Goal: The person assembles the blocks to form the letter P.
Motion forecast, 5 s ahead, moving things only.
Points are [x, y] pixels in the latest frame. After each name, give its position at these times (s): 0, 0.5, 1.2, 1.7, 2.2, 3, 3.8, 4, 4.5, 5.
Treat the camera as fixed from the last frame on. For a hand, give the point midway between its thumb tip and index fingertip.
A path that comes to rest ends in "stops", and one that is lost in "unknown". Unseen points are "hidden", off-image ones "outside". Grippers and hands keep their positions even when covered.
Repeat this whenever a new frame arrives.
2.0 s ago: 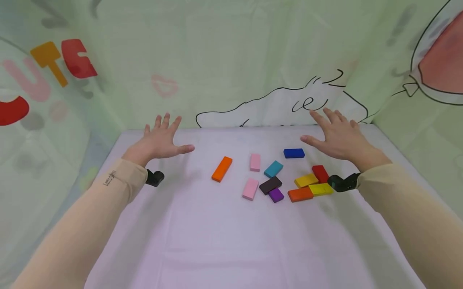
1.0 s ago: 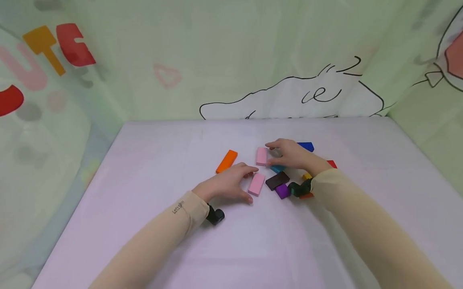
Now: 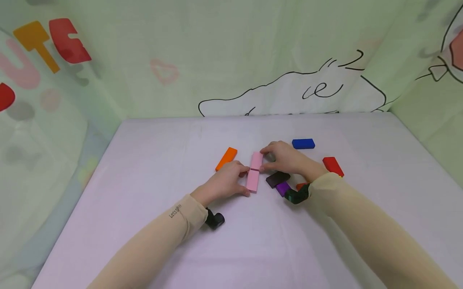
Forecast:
pink block: [252, 181] [252, 180] [240, 195] [217, 206] [200, 219] [193, 229] stops
pink block: [256, 161] [255, 161] [242, 173] [220, 184] [202, 194] [194, 201] stops
left hand: [262, 182] [261, 181] [247, 194] [225, 205] [208, 217] [200, 226] stops
right hand: [270, 162] [269, 162] [257, 170] [236, 180] [219, 188] [210, 194] stops

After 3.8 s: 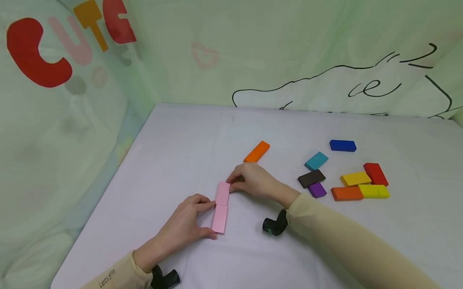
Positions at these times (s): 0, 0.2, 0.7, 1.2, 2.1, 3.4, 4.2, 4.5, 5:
left hand: [227, 218] [227, 218] [228, 218] [229, 218] [229, 221] [230, 221] [229, 221] [224, 209] [248, 153]
right hand: [239, 187] [239, 187] [241, 186] [237, 187] [238, 188] [238, 188] [239, 186] [246, 176] [273, 153]

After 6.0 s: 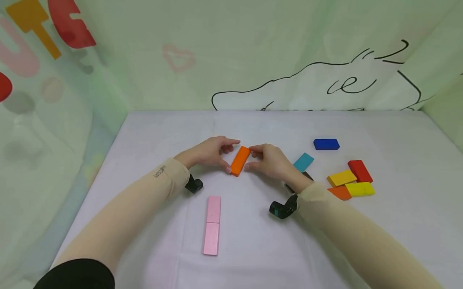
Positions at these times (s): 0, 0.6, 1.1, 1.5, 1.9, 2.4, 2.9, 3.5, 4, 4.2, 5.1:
long orange block: [240, 161] [239, 161] [224, 168] [215, 175] [214, 176] [214, 179] stops
left hand: [247, 156] [246, 160] [233, 167] [223, 172] stops
right hand: [258, 157] [253, 162] [240, 167] [231, 172] [230, 173] [230, 173] stops

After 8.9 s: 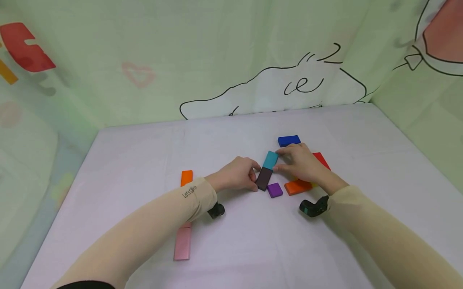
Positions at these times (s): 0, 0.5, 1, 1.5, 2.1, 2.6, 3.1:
dark brown block: [263, 178] [263, 179] [263, 179] [262, 179] [248, 172] [248, 170] [234, 161]
teal block: [271, 160] [270, 160] [270, 161] [268, 160] [251, 154] [250, 152] [235, 143]
left hand: [269, 178] [271, 176] [271, 178] [269, 177] [256, 170] [255, 168] [239, 158]
right hand: [285, 161] [285, 161] [284, 161] [282, 161] [266, 153] [263, 151] [248, 142]

